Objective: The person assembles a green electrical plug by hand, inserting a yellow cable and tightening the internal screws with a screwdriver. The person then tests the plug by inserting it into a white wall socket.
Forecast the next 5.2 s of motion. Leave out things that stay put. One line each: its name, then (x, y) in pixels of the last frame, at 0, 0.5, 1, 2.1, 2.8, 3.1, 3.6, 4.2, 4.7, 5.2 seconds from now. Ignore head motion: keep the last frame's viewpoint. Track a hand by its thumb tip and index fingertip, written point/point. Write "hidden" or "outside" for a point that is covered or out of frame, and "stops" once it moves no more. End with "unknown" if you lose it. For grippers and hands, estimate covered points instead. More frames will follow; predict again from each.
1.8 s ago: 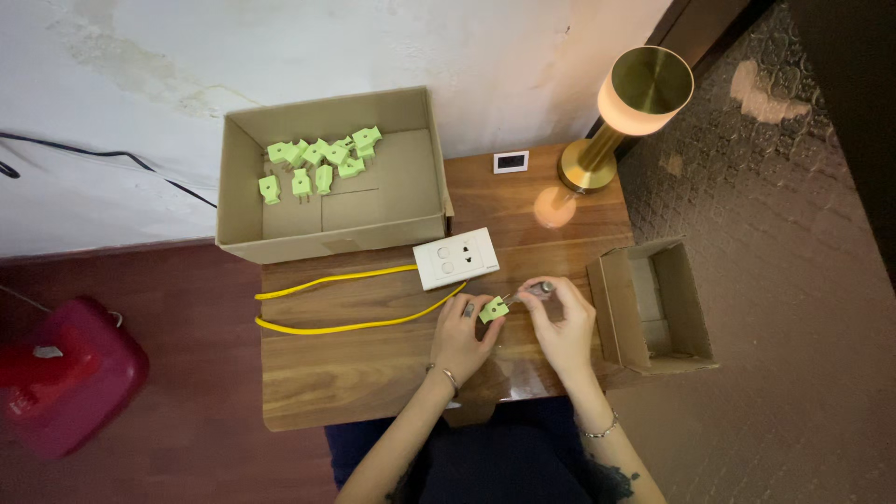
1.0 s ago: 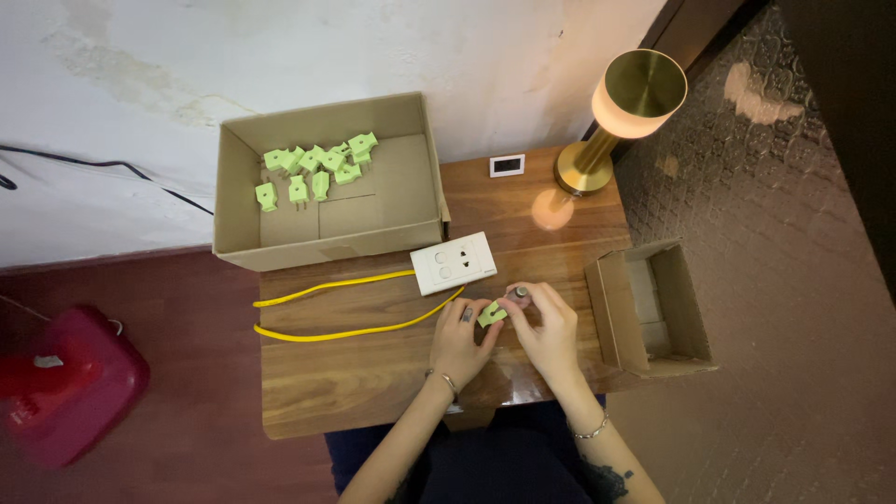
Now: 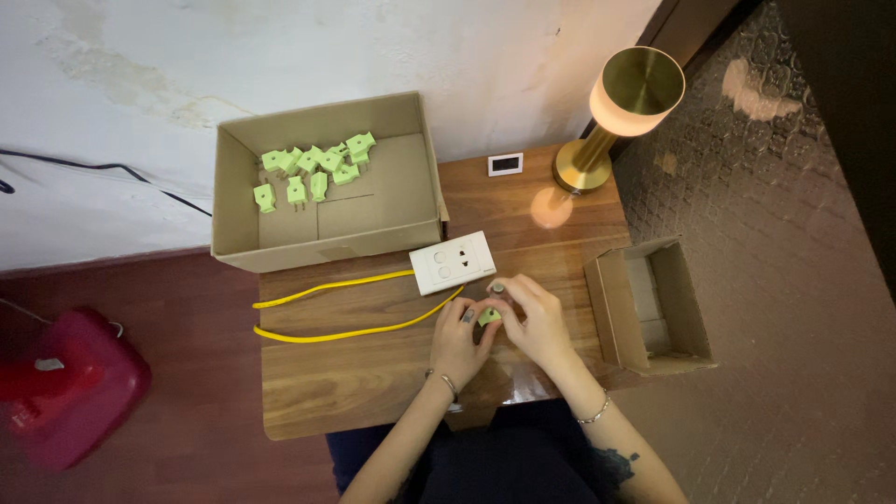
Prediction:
clear-handled screwdriver: (497, 293) (505, 306) (518, 303) (504, 312) (502, 310) (500, 306) (503, 309) (509, 307) (505, 300) (505, 299)
right hand: (491, 299)/(490, 289) (502, 311)/(494, 307) (507, 308)/(508, 291) (494, 319)/(498, 309) (502, 312)/(492, 307) (503, 315)/(490, 288) (490, 318)/(495, 308) (490, 315)/(497, 303) (491, 319)/(492, 287) (503, 307)/(488, 286)

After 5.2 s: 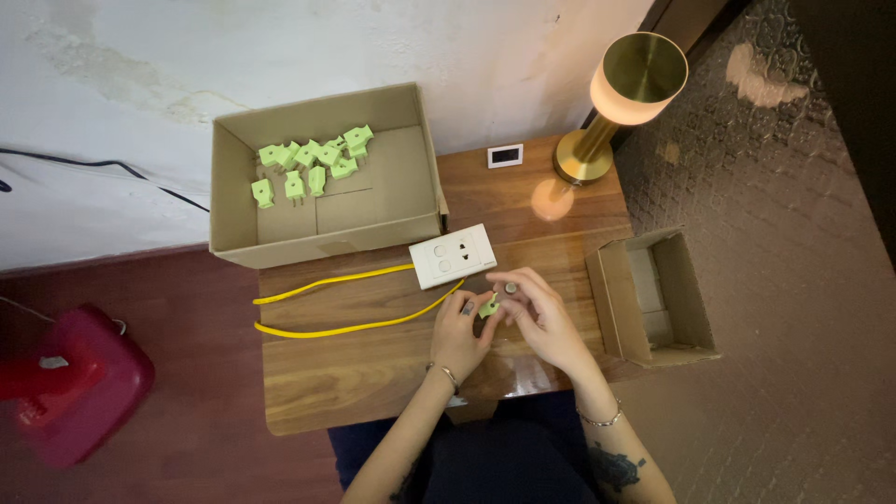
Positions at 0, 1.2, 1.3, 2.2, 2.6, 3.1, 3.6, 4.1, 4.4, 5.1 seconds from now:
clear-handled screwdriver: (507, 291) (505, 302) (503, 302) (507, 301) (501, 292) (504, 303) (503, 295) (506, 310) (502, 302) (506, 299)
right hand: (505, 299)/(490, 278) (489, 311)/(495, 299) (490, 312)/(492, 300) (489, 309)/(495, 296) (498, 302)/(487, 279) (490, 312)/(500, 298) (489, 318)/(490, 277) (486, 320)/(499, 306) (496, 308)/(489, 299) (494, 306)/(494, 294)

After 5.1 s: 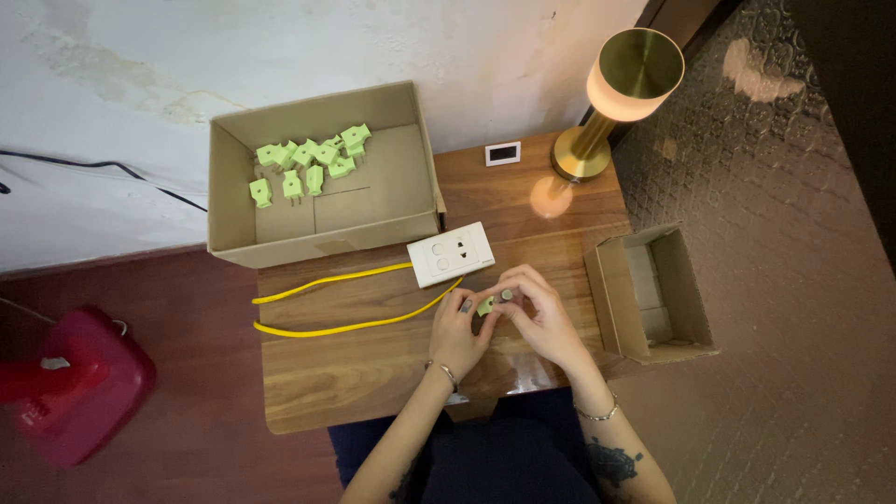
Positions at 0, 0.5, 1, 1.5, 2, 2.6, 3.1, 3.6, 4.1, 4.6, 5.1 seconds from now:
clear-handled screwdriver: (504, 297) (504, 286) (538, 281) (533, 268) stops
left hand: (496, 315)/(490, 298) (498, 314)/(489, 297) (498, 314)/(489, 296) (499, 314)/(490, 297) (499, 314)/(489, 297) (494, 318)/(490, 296) (494, 329)/(492, 305) (490, 326)/(487, 304) (491, 332)/(491, 307) stops
right hand: (491, 304)/(491, 292) (503, 290)/(490, 271) (531, 280)/(535, 270) (539, 291)/(537, 289) (540, 292)/(537, 288) (519, 307)/(514, 295) (522, 306)/(514, 297) (520, 308)/(513, 300) (509, 317)/(504, 306) (498, 326)/(499, 307) (497, 331)/(497, 309)

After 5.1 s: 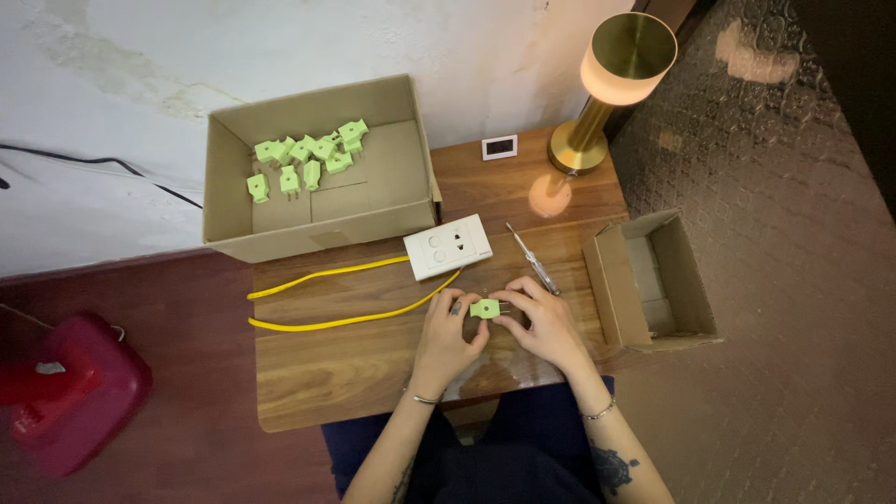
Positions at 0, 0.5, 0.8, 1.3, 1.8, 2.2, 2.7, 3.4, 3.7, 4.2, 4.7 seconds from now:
green plug cover: (486, 308) (495, 292) (502, 279) (501, 282) (500, 282) (507, 276) stops
right hand: (493, 321)/(494, 299) (503, 304)/(503, 282) (508, 293)/(512, 274) (510, 291)/(498, 277) (507, 291)/(498, 280) (512, 288)/(509, 281) (515, 290)/(509, 284) (514, 303)/(508, 302) (513, 303)/(508, 305) (519, 295)/(517, 294) (518, 296)/(517, 294)

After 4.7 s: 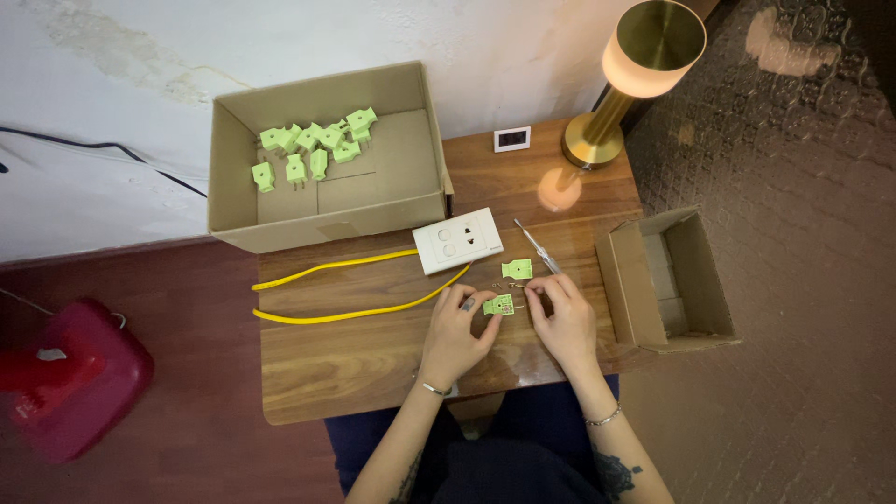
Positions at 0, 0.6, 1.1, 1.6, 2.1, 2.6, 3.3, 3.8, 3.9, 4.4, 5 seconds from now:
metal plug prong: (517, 307) (516, 307) (515, 301) (518, 290) stops
left hand: (497, 316)/(494, 298) (497, 316)/(493, 299) (498, 316)/(494, 297) (498, 317)/(493, 299) (472, 304)/(480, 289) (455, 289)/(460, 277) (470, 313)/(479, 315) (464, 311)/(480, 313) (467, 309)/(478, 314) (480, 311)/(481, 310) (479, 308)/(482, 308)
right hand: (529, 293)/(529, 291) (517, 317)/(518, 309) (522, 308)/(522, 307) (526, 298)/(524, 293) (511, 314)/(510, 296) (507, 316)/(508, 295) (506, 316)/(508, 295) (506, 315)/(507, 296) (505, 316)/(508, 296) (505, 316)/(507, 296) (526, 297)/(522, 291)

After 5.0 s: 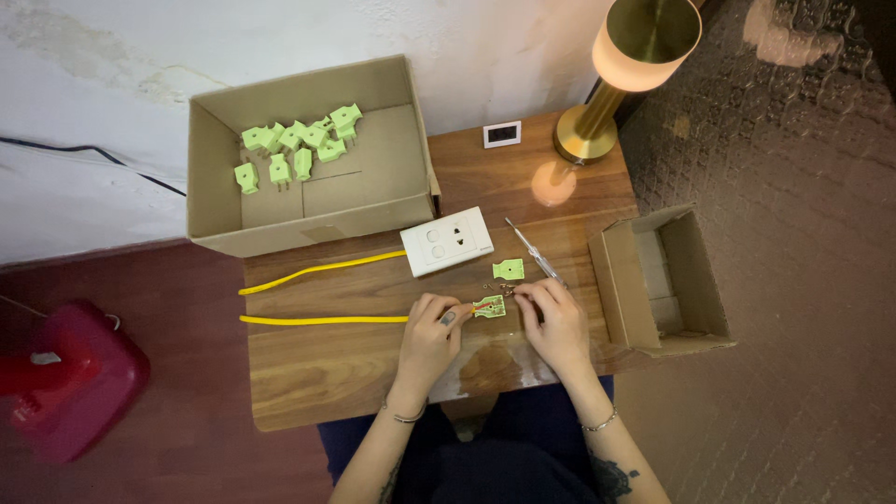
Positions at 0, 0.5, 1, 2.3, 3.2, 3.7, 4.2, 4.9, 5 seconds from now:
metal plug prong: (510, 291) (511, 294) (505, 309) stops
right hand: (518, 299)/(513, 293) (520, 296)/(518, 295) (508, 311)/(507, 312) (502, 307)/(502, 306) (518, 292)/(517, 292) (515, 300)/(507, 304) (515, 299)/(508, 301) (497, 309)/(500, 306) (497, 308)/(499, 306)

